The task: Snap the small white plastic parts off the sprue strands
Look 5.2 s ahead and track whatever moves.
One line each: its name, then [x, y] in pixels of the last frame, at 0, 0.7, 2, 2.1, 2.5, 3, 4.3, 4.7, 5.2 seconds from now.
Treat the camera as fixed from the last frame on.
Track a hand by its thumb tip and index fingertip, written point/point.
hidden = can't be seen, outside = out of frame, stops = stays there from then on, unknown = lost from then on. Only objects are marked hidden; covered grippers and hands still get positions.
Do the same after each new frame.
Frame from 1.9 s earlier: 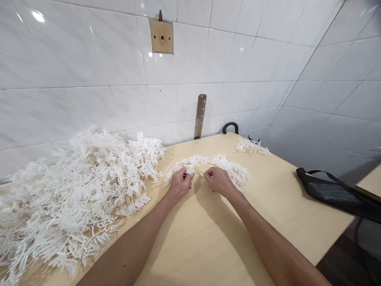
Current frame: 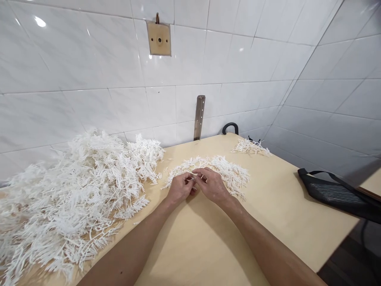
right hand: [196, 176]/[192, 174] [199, 175]/[197, 177] [198, 176]/[197, 179] [198, 176]/[197, 179] [202, 175]/[199, 177] [215, 167]/[213, 166] [197, 176]/[196, 179] stops

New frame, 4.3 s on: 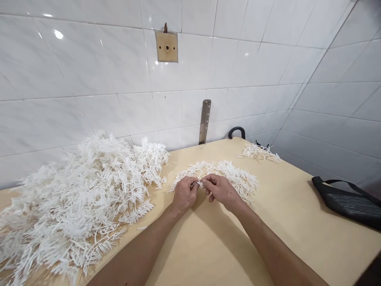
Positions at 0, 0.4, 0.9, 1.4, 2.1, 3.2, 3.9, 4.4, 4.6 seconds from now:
white plastic branched sprue strand: [194, 173] [193, 173] [194, 172] [194, 172] [194, 172] [191, 173] [186, 175] stops
left hand: [196, 185]/[201, 183] [197, 185]/[202, 184] [197, 187]/[202, 184] [199, 185]/[205, 183] [200, 183]/[204, 183] [201, 177]/[199, 187] [202, 180]/[196, 190] [193, 180]/[192, 184] [195, 178]/[192, 184]
right hand: [203, 181]/[202, 184] [202, 183]/[200, 184] [203, 184]/[202, 186] [203, 182]/[201, 184] [204, 181]/[202, 179] [204, 182]/[202, 184] [201, 190]/[199, 194] [202, 191]/[202, 193] [202, 188]/[201, 191]

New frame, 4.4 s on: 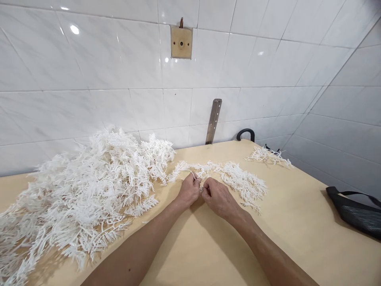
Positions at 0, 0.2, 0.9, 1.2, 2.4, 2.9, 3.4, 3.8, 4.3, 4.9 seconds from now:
white plastic branched sprue strand: [192, 171] [192, 171] [196, 171] [198, 171] stops
left hand: [199, 179]/[198, 182] [201, 177]/[197, 183] [207, 178]/[200, 182] [206, 176]/[200, 188] [203, 189]/[207, 190] [203, 187]/[206, 189] [202, 187]/[203, 192] [203, 187]/[205, 189] [203, 187]/[207, 188] [202, 186]/[204, 189]
right hand: [207, 190]/[207, 192] [207, 187]/[206, 190] [211, 186]/[210, 188] [213, 186]/[212, 189] [213, 188]/[210, 191] [212, 189]/[211, 192] [210, 189]/[210, 190] [226, 183]/[225, 182] [210, 182]/[209, 185] [209, 185]/[207, 189]

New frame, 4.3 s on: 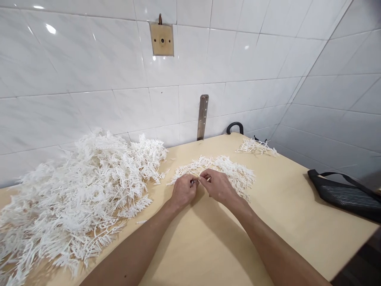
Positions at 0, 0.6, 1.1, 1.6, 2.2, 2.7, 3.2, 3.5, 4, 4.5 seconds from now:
white plastic branched sprue strand: [192, 170] [191, 169] [190, 170] [191, 169] [191, 168] [190, 167] [186, 168] [185, 169] [185, 167] [181, 167]
left hand: [195, 182]/[200, 183] [194, 181]/[197, 184] [196, 182]/[198, 180] [198, 180]/[195, 175] [197, 181]/[196, 175] [197, 169]/[201, 182] [199, 172]/[196, 182] [200, 174]/[195, 182] [198, 176]/[196, 184] [191, 172]/[189, 182]
right hand: [202, 177]/[201, 180] [202, 180]/[200, 184] [211, 175]/[210, 177] [204, 176]/[200, 176] [202, 179]/[199, 182] [205, 175]/[204, 178] [202, 178]/[201, 183] [201, 179]/[200, 184] [202, 179]/[202, 184] [210, 178]/[208, 180]

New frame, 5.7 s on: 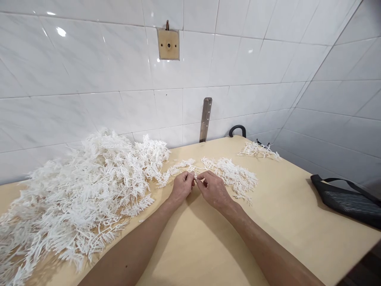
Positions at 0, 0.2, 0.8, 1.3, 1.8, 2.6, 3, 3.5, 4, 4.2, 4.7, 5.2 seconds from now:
right hand: [199, 180]/[198, 181] [200, 180]/[198, 181] [198, 182]/[197, 184] [196, 181]/[197, 186] [196, 182]/[196, 185] [197, 181]/[197, 188] [210, 175]/[208, 175] [198, 180]/[196, 182] [199, 184]/[199, 186] [200, 184]/[200, 187] [207, 176]/[207, 178] [216, 168]/[216, 174]

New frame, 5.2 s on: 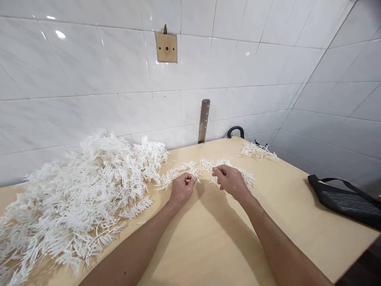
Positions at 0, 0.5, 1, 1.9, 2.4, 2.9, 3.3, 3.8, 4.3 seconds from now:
white plastic branched sprue strand: [186, 168] [187, 170] [178, 163] [193, 174] [192, 173] [195, 171] [206, 178] [206, 176] [201, 177]
left hand: [196, 178]/[195, 183] [199, 183]/[202, 184] [187, 171]/[189, 171] [199, 193]/[204, 195] [202, 193]/[207, 194] [203, 195]/[204, 196] [214, 204]/[216, 207] [194, 186]/[193, 190] [183, 176]/[185, 174]
right hand: [215, 169]/[214, 175] [200, 176]/[200, 179] [201, 182]/[193, 177] [204, 170]/[205, 173] [209, 170]/[212, 167] [213, 166]/[213, 169] [217, 166]/[210, 169] [216, 166]/[217, 169] [212, 168]/[213, 174]

